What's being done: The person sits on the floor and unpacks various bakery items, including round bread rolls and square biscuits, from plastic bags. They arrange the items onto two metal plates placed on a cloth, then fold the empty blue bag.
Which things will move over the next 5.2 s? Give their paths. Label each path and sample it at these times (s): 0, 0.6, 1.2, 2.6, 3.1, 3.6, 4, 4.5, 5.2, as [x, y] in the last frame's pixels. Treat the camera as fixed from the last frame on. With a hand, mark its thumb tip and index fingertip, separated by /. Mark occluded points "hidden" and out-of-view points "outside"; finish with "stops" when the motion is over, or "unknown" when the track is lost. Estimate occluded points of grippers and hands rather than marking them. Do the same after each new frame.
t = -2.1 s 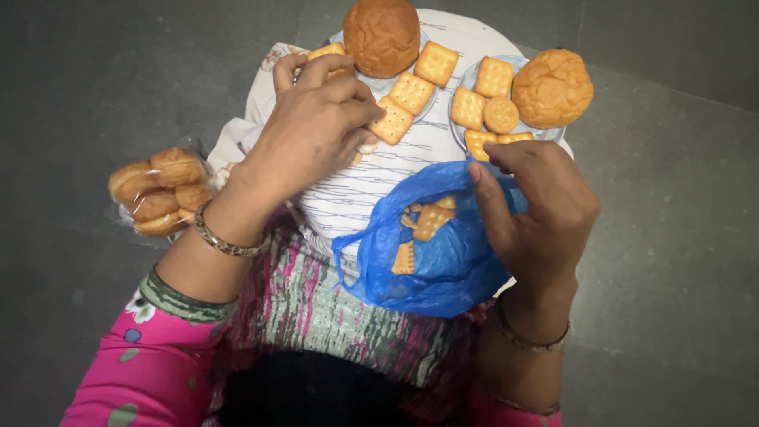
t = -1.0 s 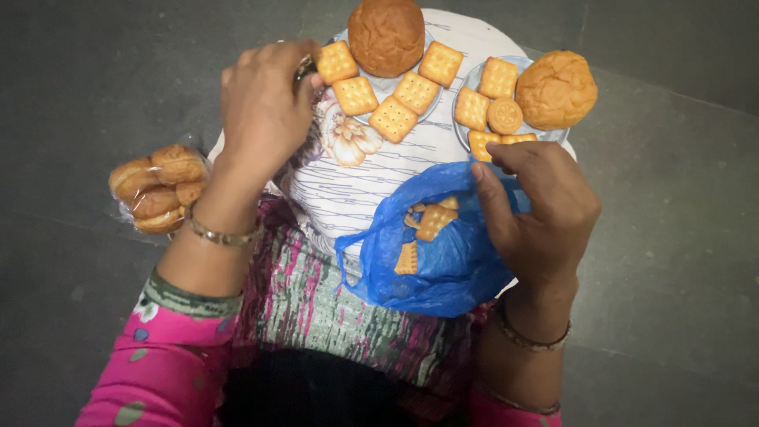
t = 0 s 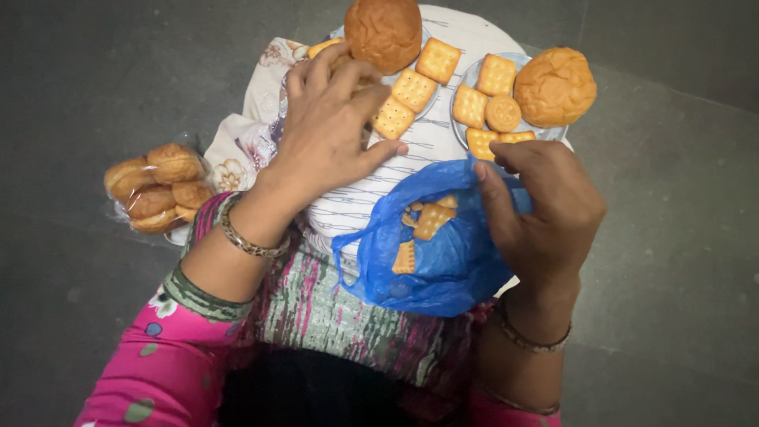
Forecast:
blue plastic bag: [429, 240] [429, 240] [429, 240] [429, 240] [429, 240] [429, 240] [429, 240] [429, 240] [442, 251]
square golden biscuit: [325, 50] [325, 50] [325, 50] [341, 59] [363, 95] stops
left hand: [403, 151]/[387, 97] [381, 151]/[383, 131] [373, 129]/[377, 114] [343, 70]/[328, 35] [413, 56]/[443, 26] unknown
right hand: [478, 164]/[499, 159] [483, 164]/[502, 159] [487, 164]/[508, 160] [485, 161]/[506, 156] [492, 159]/[511, 154] [506, 150]/[524, 146] [503, 151]/[520, 143] [504, 175]/[520, 165] [454, 264]/[485, 228]

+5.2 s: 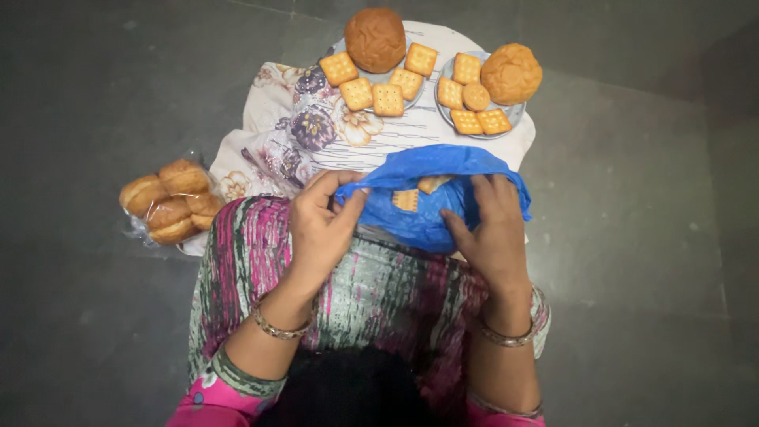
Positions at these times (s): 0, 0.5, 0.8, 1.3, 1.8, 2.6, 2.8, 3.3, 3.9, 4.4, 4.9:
blue plastic bag: [434, 197] [433, 198] [420, 211] [406, 241] [399, 266] [369, 258] [366, 269] [402, 329] [391, 317] [391, 325] [396, 321]
left hand: [364, 191]/[361, 180] [348, 217]/[355, 205] [328, 241]/[320, 182] [304, 331]/[324, 269] [327, 280]/[329, 247] [380, 357]/[408, 267] [407, 379]/[430, 291] [411, 352]/[421, 336] [385, 300]/[386, 305] [386, 293]/[378, 318] [400, 307]/[394, 313]
right hand: [444, 211]/[468, 176] [487, 207]/[532, 179] [483, 225]/[490, 206] [490, 258]/[514, 212] [482, 255]/[499, 224] [404, 325]/[408, 296] [407, 356]/[407, 304] [383, 389]/[378, 297] [405, 301]/[404, 250] [412, 294]/[407, 268] [410, 297]/[409, 273]

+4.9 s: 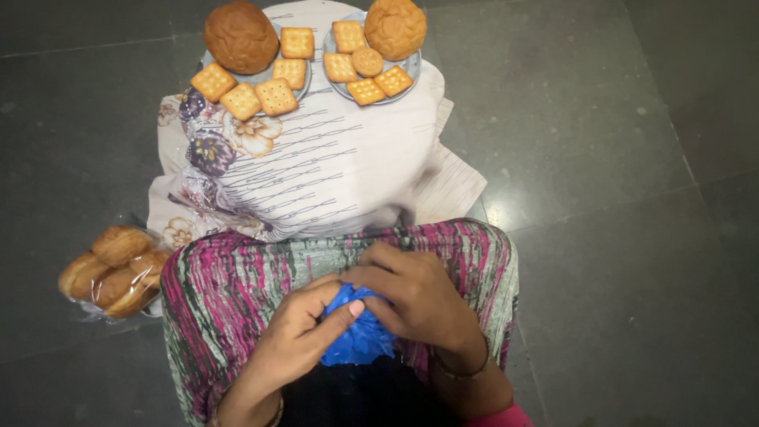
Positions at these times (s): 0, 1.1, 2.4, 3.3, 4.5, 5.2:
blue plastic bag: [356, 329] [370, 327] [375, 306] [409, 282] [369, 277] [347, 289]
left hand: [361, 308]/[359, 315] [358, 305]/[363, 312] [250, 242]/[240, 264] [379, 297]/[382, 286] [361, 288]/[371, 288] [328, 281]/[342, 279]
right hand: [362, 299]/[351, 278] [382, 320]/[372, 285] [536, 273]/[526, 267] [538, 325]/[527, 299] [398, 250]/[422, 208] [366, 263]/[371, 261]

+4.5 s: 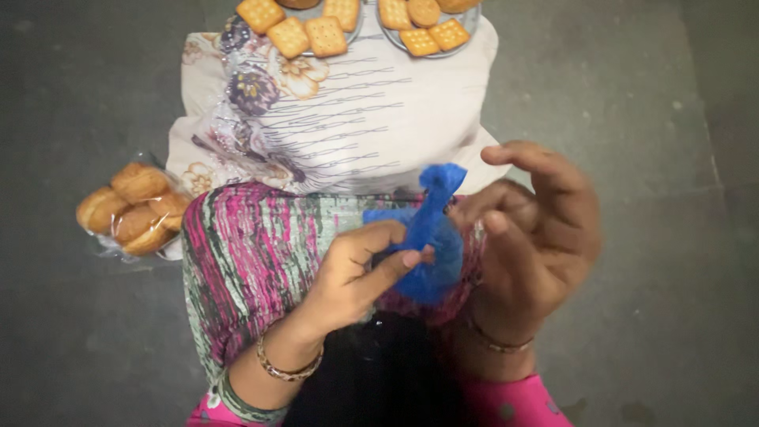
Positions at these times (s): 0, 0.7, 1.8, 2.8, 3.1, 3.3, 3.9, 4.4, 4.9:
blue plastic bag: [426, 247] [399, 257] [434, 270] [493, 259] [495, 259] [515, 261] [501, 263] [489, 264] [497, 266]
left hand: [417, 257]/[425, 259] [382, 246]/[393, 246] [407, 255]/[411, 245] [475, 268]/[468, 252] [480, 255]/[490, 238] [481, 256]/[496, 240] [475, 253]/[484, 233] [469, 252]/[482, 234] [486, 251]/[495, 232]
right hand: [490, 219]/[520, 178] [421, 233]/[426, 232] [448, 270]/[453, 250] [495, 267]/[504, 233] [509, 264]/[511, 239] [526, 258]/[558, 235] [510, 250]/[534, 251] [509, 255]/[523, 239] [516, 260]/[518, 241]

